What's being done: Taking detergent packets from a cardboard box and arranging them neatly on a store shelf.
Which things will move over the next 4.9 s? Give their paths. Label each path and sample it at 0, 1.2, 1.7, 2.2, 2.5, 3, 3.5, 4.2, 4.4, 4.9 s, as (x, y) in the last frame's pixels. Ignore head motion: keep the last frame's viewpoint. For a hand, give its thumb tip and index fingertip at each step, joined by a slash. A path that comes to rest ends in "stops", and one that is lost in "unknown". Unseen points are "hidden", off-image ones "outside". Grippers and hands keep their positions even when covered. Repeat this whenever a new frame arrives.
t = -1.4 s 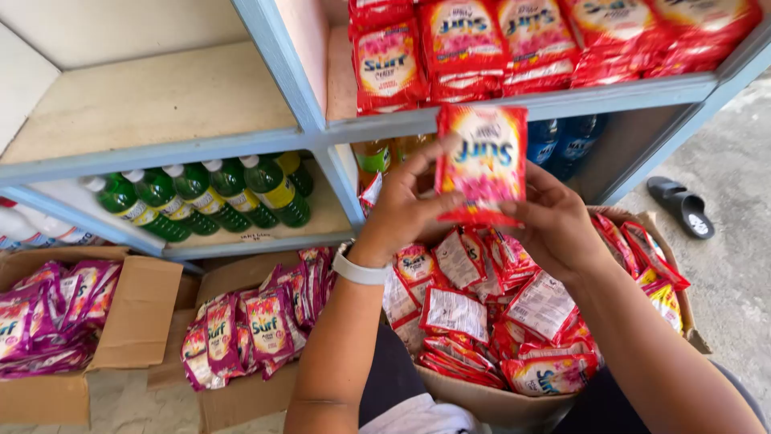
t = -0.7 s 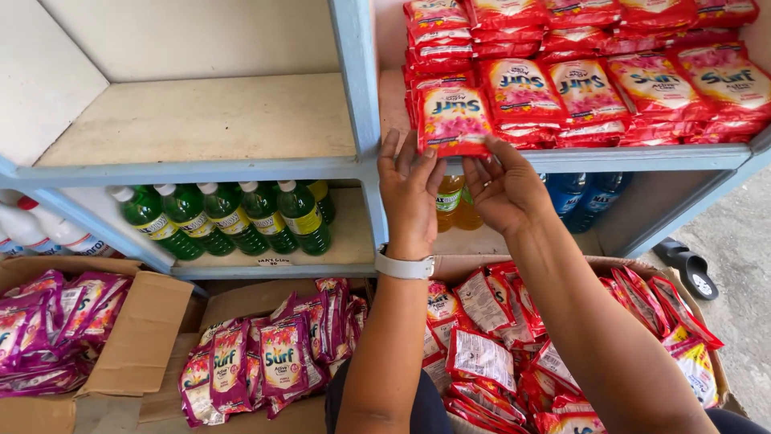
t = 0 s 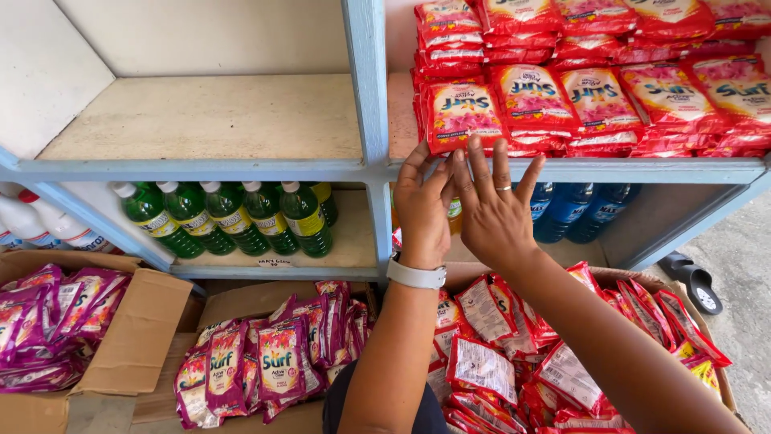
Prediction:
red Surf detergent sachet strip: (464, 113) (453, 97) (453, 97) (453, 97) (453, 97) (453, 97) (453, 97) hidden hidden hidden
red Surf detergent sachet strip: hidden (557, 300) (557, 300) (557, 300) (557, 300) (557, 300) (555, 292) (571, 302) (539, 288) (530, 302)
left hand: (443, 160)/(433, 139) (430, 164)/(421, 131) (441, 167)/(417, 131) (443, 170)/(424, 131) (440, 169)/(421, 133) (557, 265)/(564, 255) (534, 331)/(528, 287) (573, 333)/(573, 322) (553, 297)/(552, 292) (526, 283)/(520, 277)
right hand: (467, 195)/(461, 152) (466, 150)/(461, 100) (424, 121)/(432, 87) (425, 130)/(432, 90) (456, 195)/(457, 132) (571, 293)/(575, 263) (568, 285)/(577, 261) (656, 256)/(616, 241) (593, 273)/(536, 282) (559, 296)/(562, 275)

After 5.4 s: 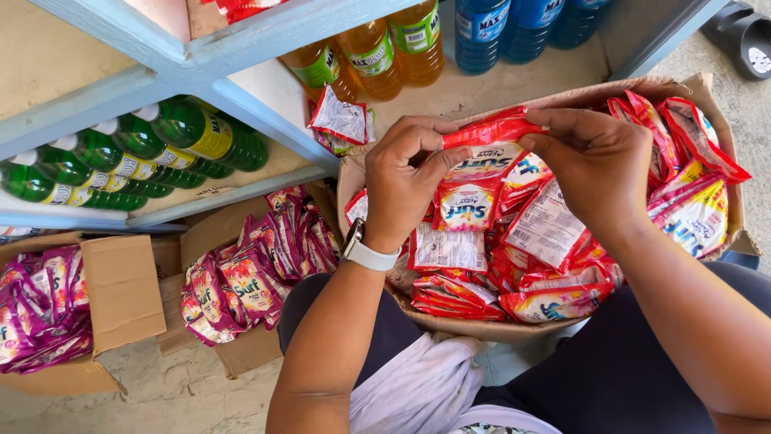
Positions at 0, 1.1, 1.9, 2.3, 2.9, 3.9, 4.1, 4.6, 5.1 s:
red Surf detergent sachet strip: (477, 163) (467, 123) (562, 160) (509, 155) (490, 121) (481, 166) (485, 157) stops
left hand: (466, 149)/(438, 151) (473, 156)/(471, 130) (527, 221)/(518, 181) (492, 177)/(469, 134) (485, 146)/(458, 108) (460, 147)/(470, 142) (468, 143)/(466, 126) (462, 142)/(439, 108) (470, 147)/(454, 117)
right hand: (528, 140)/(534, 114) (570, 109)/(561, 117) (563, 118)/(527, 116) (609, 83)/(520, 105) (531, 136)/(523, 113) (509, 149)/(496, 147) (513, 141)/(522, 115) (513, 141)/(528, 118) (525, 132)/(528, 126)

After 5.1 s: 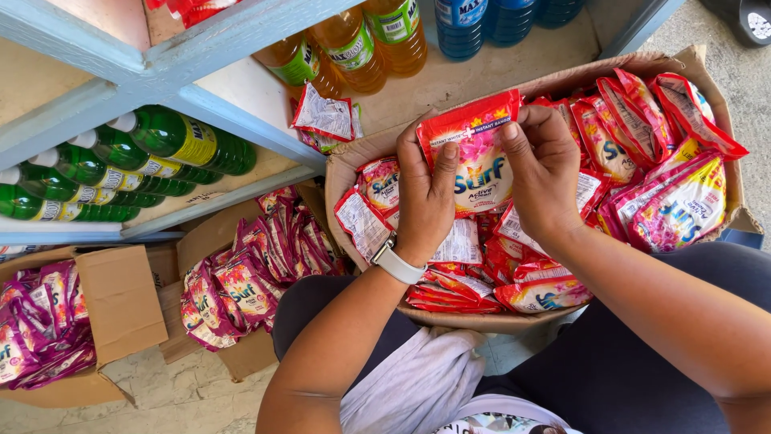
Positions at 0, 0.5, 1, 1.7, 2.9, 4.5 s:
red Surf detergent sachet strip: (473, 154) (481, 152) (459, 128) (493, 167) outside hidden
left hand: (452, 145)/(435, 115) (487, 166)/(443, 117) (454, 129)/(396, 79) (490, 156)/(493, 145) outside (576, 138)/(592, 93)
right hand: (508, 127)/(512, 120) (522, 118)/(525, 119) (482, 136)/(482, 141) (518, 162)/(506, 149) outside outside

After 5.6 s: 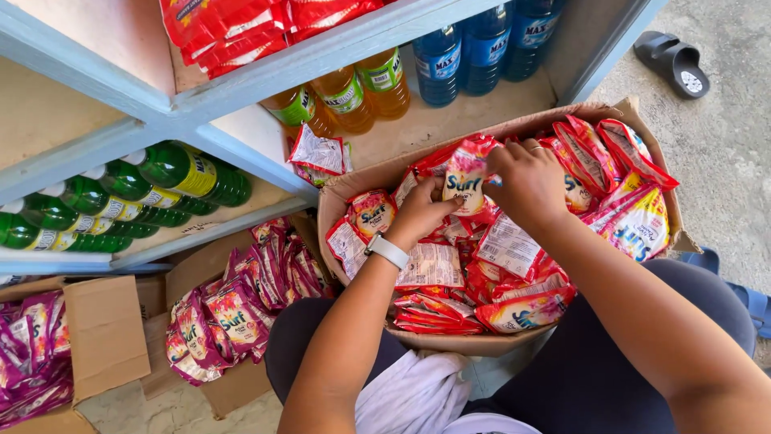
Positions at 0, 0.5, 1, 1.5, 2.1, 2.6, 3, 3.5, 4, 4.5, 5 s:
red Surf detergent sachet strip: (467, 176) (421, 170) (445, 181) (453, 181) (440, 183) (452, 189) (467, 177) (486, 231) (500, 233) (478, 170) (465, 172)
left hand: (461, 200)/(458, 187) (427, 182)/(419, 177) (444, 189)/(411, 126) (440, 184)/(437, 156) (438, 188)/(432, 167) (441, 185)/(428, 182) (488, 220)/(485, 193) (487, 237)/(491, 190) (512, 275)/(547, 257) (475, 188)/(460, 168) (455, 172)/(424, 141)
right hand: (489, 187)/(491, 167) (480, 216)/(446, 224) (496, 182)/(485, 180) (493, 183)/(508, 153) (491, 181)/(491, 171) (473, 200)/(477, 183) (513, 152)/(519, 143) (492, 158)/(477, 196) (491, 175)/(476, 172) (502, 165)/(477, 154) (480, 169)/(471, 156)

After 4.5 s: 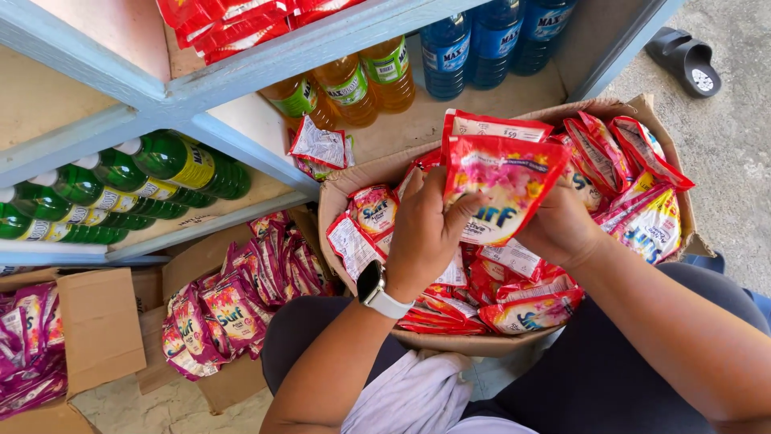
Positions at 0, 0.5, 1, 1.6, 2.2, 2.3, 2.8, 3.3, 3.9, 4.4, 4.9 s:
red Surf detergent sachet strip: (500, 181) (486, 181) (491, 157) (444, 183) (457, 196) (467, 203) (484, 232) (493, 206) (463, 182) (469, 176) (466, 173)
left hand: (491, 198)/(474, 176) (467, 179)/(434, 145) (456, 177)/(473, 175) (447, 186)/(408, 128) (471, 221)/(443, 149) (482, 227)/(449, 176) (436, 229)/(438, 211) (414, 165)/(408, 146) (458, 190)/(450, 162) (471, 194)/(454, 153) (453, 195)/(447, 154)
right hand: (515, 172)/(488, 160) (493, 176)/(482, 162) (505, 171)/(503, 148) (459, 220)/(447, 198) (475, 231)/(466, 144) (473, 252)/(455, 196) (480, 230)/(464, 203) (488, 181)/(475, 187) (483, 186)/(472, 177) (488, 177)/(488, 154) (486, 198)/(472, 156)

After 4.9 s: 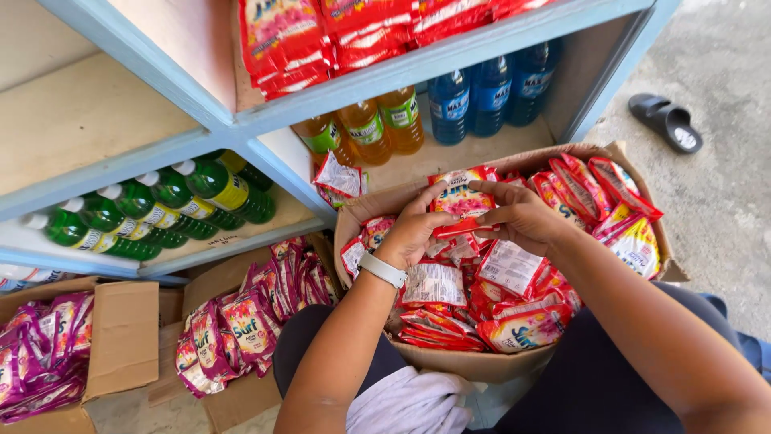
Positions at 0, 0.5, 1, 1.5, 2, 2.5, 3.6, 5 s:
red Surf detergent sachet strip: (464, 199) (462, 207) (498, 107) outside outside outside outside hidden
left hand: (453, 217)/(449, 184) (451, 229)/(450, 193) (482, 143)/(479, 80) outside outside outside outside (430, 231)/(423, 218)
right hand: (481, 219)/(470, 186) (486, 230)/(473, 194) (539, 132)/(520, 80) outside outside outside outside (457, 235)/(453, 215)

